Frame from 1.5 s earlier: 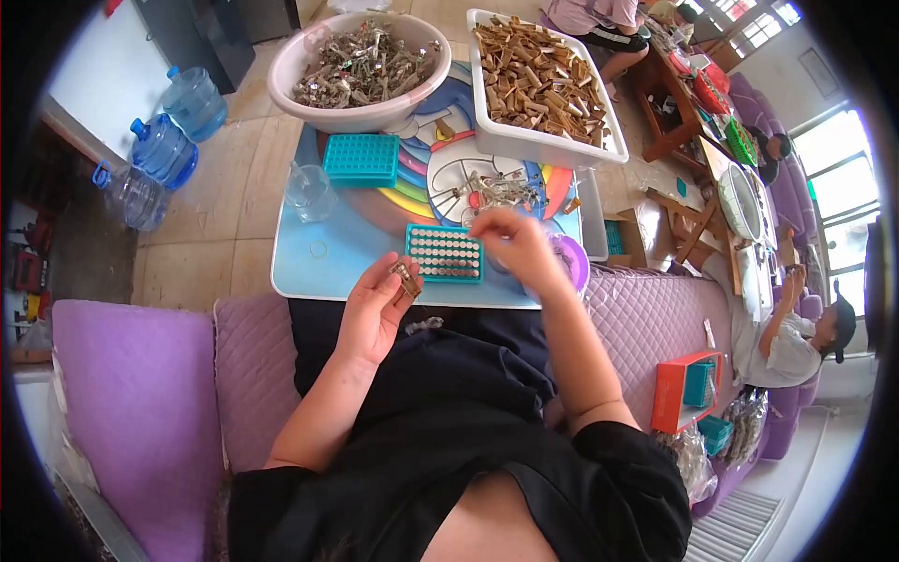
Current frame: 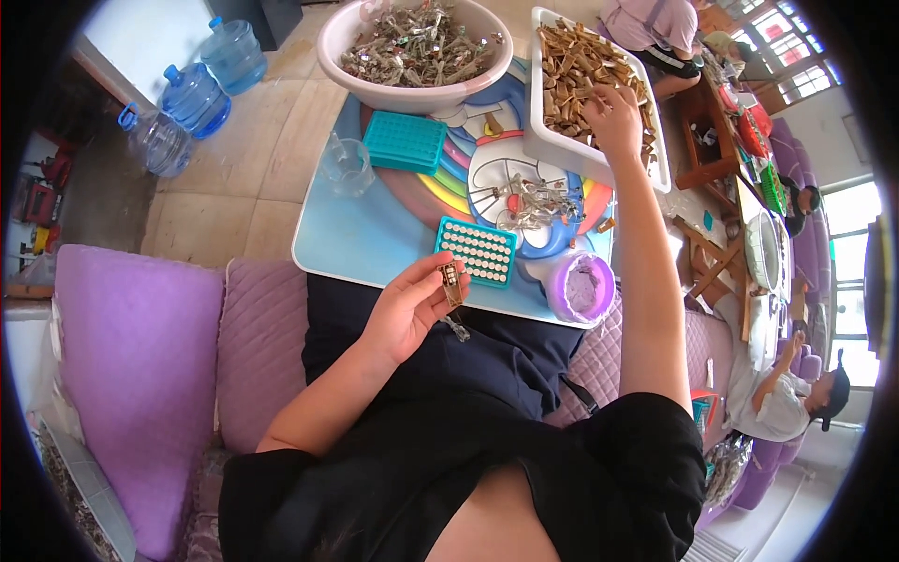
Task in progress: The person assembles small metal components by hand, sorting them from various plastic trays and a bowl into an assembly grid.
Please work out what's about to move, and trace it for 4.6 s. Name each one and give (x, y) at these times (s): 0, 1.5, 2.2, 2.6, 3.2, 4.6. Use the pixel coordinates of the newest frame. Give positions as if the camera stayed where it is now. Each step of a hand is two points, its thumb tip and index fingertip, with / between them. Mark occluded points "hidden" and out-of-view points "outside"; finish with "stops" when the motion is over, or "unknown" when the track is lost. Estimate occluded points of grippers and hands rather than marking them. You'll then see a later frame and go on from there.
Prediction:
brown cork-shaped casing with light string: (451, 284) (539, 286) (507, 274) (496, 277) (501, 284) (500, 303)
brown casing half cover: hidden hidden (523, 281) (506, 282) (504, 290) (502, 310)
left hand: (433, 273)/(449, 255) (524, 268)/(537, 250) (495, 289)/(502, 252) (493, 298)/(497, 255) (501, 303)/(508, 267) (506, 327)/(515, 300)
right hand: (598, 105)/(597, 96) (490, 420)/(504, 389) (514, 303)/(534, 272) (501, 304)/(513, 279) (484, 310)/(488, 285) (486, 326)/(490, 281)

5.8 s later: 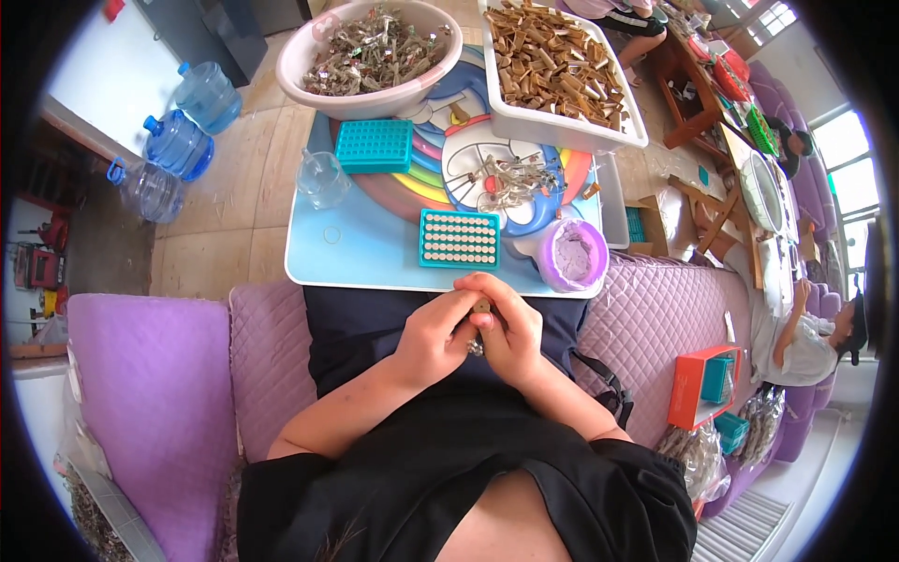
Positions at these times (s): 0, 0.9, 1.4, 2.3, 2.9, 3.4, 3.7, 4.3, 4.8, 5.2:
brown cork-shaped casing with light string: (480, 306) (451, 310) (429, 289) (458, 280) (475, 281) (473, 280) (473, 276) (485, 287) (520, 302) (523, 293)
brown casing half cover: (483, 309) (454, 314) (432, 292) (461, 283) (478, 284) (475, 281) (476, 277) (488, 289) (521, 304) (523, 294)
left hand: (482, 321)/(488, 294) (476, 329)/(471, 322) (453, 297)/(451, 297) (472, 284)/(477, 290) (481, 296)/(497, 266) (474, 291)/(485, 260) (472, 286)/(486, 260) (477, 291)/(495, 267) (501, 340)/(515, 332) (489, 321)/(500, 316)
right hand: (464, 314)/(467, 279) (556, 251)/(562, 247) (574, 245)/(576, 243) (586, 252)/(589, 248) (492, 296)/(507, 295) (491, 292)/(498, 286) (493, 285)/(496, 274) (492, 289)/(492, 278) (525, 321)/(528, 296) (518, 316)/(520, 298)

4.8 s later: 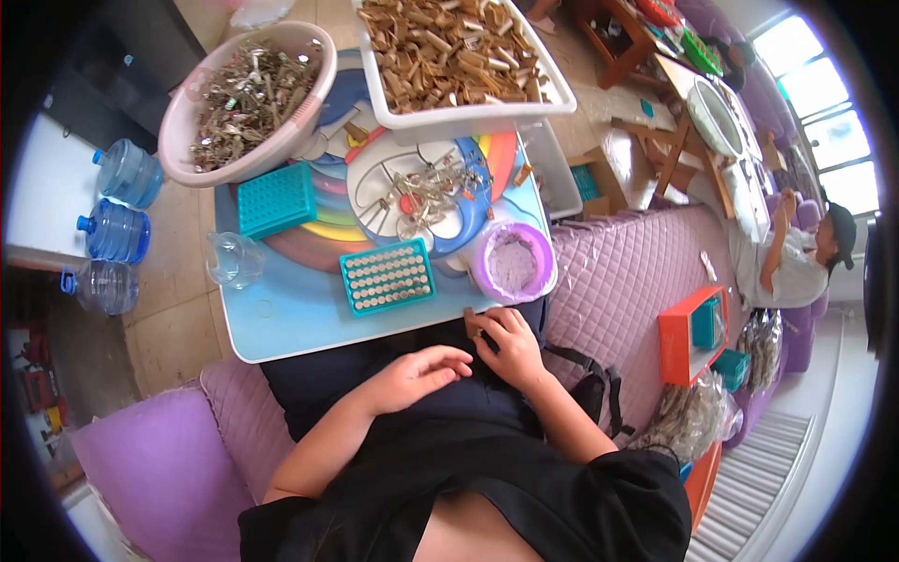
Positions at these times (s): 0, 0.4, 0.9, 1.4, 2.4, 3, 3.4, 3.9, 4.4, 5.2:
brown cork-shaped casing with light string: (469, 320) (471, 308) (579, 223) hidden hidden hidden hidden hidden hidden hidden
brown casing half cover: (471, 323) (472, 309) (581, 224) hidden hidden hidden hidden hidden hidden hidden
brown casing half shell: hidden hidden hidden hidden (371, 304) (353, 347) (355, 341) (348, 342) (346, 332) (371, 325)
coiled LED wire string: hidden hidden hidden hidden hidden hidden (403, 190) (435, 207) (386, 332) (404, 374)
left hand: (454, 375)/(469, 359) (438, 355)/(451, 343) (437, 354)/(448, 346) (431, 351)/(441, 341) (355, 329)/(337, 299) (364, 346)/(369, 332) (365, 343)/(371, 330) (364, 335)/(369, 324) (370, 332)/(374, 318) (375, 341)/(382, 304)
right hand: (480, 337)/(476, 314) (473, 332)/(469, 315) (589, 223)/(586, 221) (605, 118)/(608, 112) (358, 312)/(358, 299) (402, 200)/(406, 198) (401, 203)/(406, 202) (426, 183)/(425, 190) (394, 341)/(395, 333) (396, 333)/(397, 327)

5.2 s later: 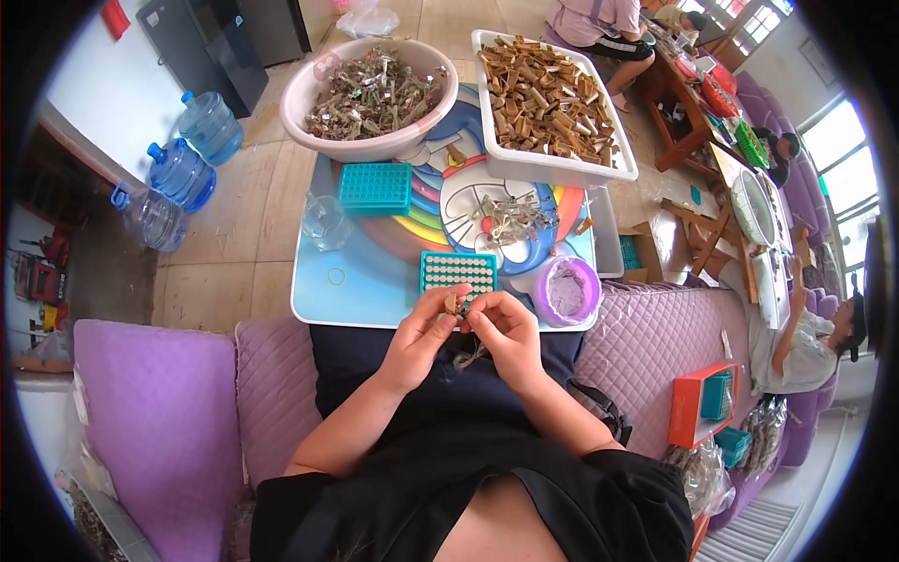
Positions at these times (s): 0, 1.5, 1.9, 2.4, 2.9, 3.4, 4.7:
brown casing half shell: (451, 303) (447, 314) (445, 316) (425, 310) (429, 318) (441, 314) (441, 317)
coiled LED wire string: (468, 353) (449, 359) (456, 361) (449, 345) (446, 350) stops
left hand: (452, 317)/(464, 289) (449, 320)/(459, 307) (430, 306)/(439, 293) (417, 308)/(419, 299) (418, 306)/(428, 298) (431, 310)/(438, 293) (436, 311)/(444, 296)
right hand: (472, 314)/(472, 311) (450, 340)/(455, 305) (458, 332)/(460, 293) (483, 287)/(479, 273) (487, 270)/(485, 263) (461, 302)/(461, 292) (470, 289)/(470, 280)

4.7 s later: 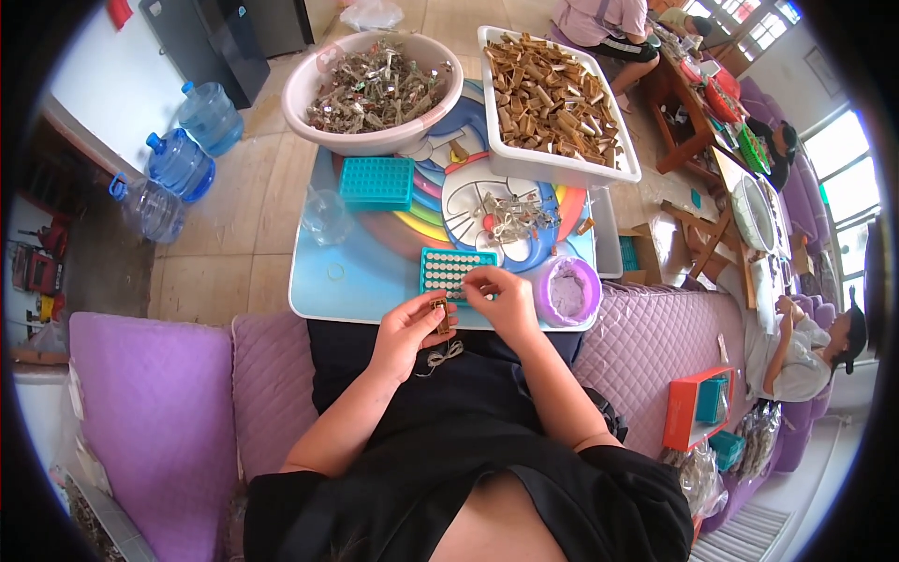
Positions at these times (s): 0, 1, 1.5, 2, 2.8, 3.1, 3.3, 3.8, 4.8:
brown casing half shell: (441, 315) (444, 312) (444, 306) (438, 304) (435, 302) (433, 305) (426, 313) (429, 299) (426, 297)
coiled LED wire string: (444, 354) (453, 342) (444, 356) (444, 350) (454, 345) (453, 347) (447, 355) (453, 337) (449, 332)
left hand: (437, 308)/(445, 293) (447, 319)/(447, 290) (437, 318)/(444, 291) (428, 307)/(436, 287) (420, 298)/(427, 279) (424, 306)/(424, 286) (428, 314)/(423, 295) (416, 297)/(423, 277) (411, 294)/(419, 274)
right hand: (471, 288)/(471, 278) (453, 311)/(450, 291) (453, 307)/(442, 296) (445, 321)/(443, 294) (447, 324)/(451, 328) (443, 327)/(448, 335) (442, 336)/(444, 337) (557, 256)/(555, 253) (595, 232)/(600, 226)

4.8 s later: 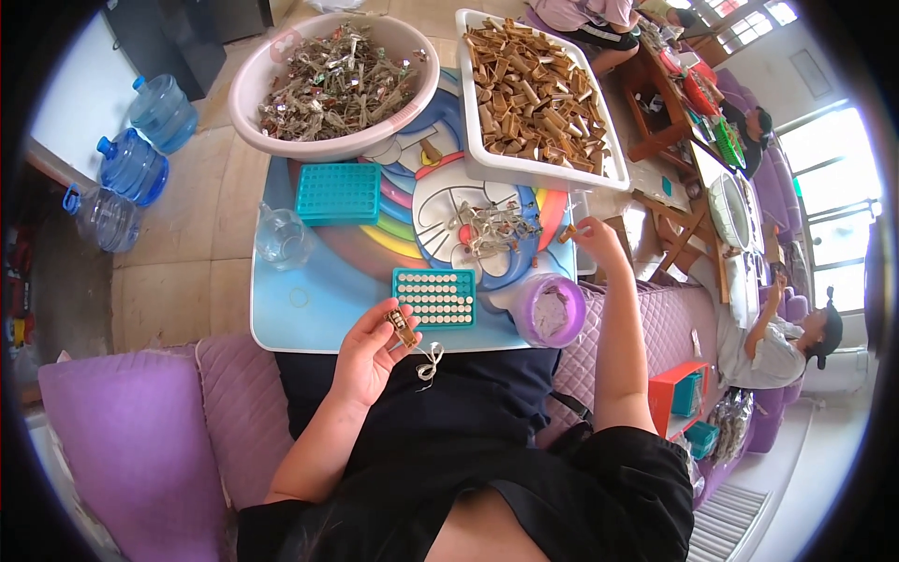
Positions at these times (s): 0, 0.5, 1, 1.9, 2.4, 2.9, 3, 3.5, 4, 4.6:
brown casing half shell: (402, 327) (412, 328) (448, 338) (451, 337) (445, 351) (447, 359) (455, 365) (459, 360) (461, 366) (465, 374)
coiled LED wire string: (428, 364) (435, 367) (466, 386) (467, 382) hidden hidden hidden hidden hidden (455, 404)
brown casing half cover: (567, 233) (572, 227) (468, 340) (463, 346) (450, 365) (455, 372) (464, 376) (465, 371) (469, 378) (473, 385)
left hand: (385, 325)/(392, 301) (395, 325)/(404, 302) (436, 339)/(444, 311) (446, 352)/(449, 319) (460, 367)/(459, 338) (462, 376)/(462, 347) (466, 376)/(465, 348) (469, 370)/(467, 344) (465, 388)/(464, 358) (473, 383)/(472, 363)
right hand: (574, 237)/(580, 229) (558, 234)/(559, 217) (473, 339)/(472, 315) (462, 356)/(469, 334) (448, 372)/(451, 348) (463, 381)/(472, 338) (467, 389)/(476, 334) (460, 362)/(458, 329) (471, 384)/(476, 349) (460, 383)/(457, 352)

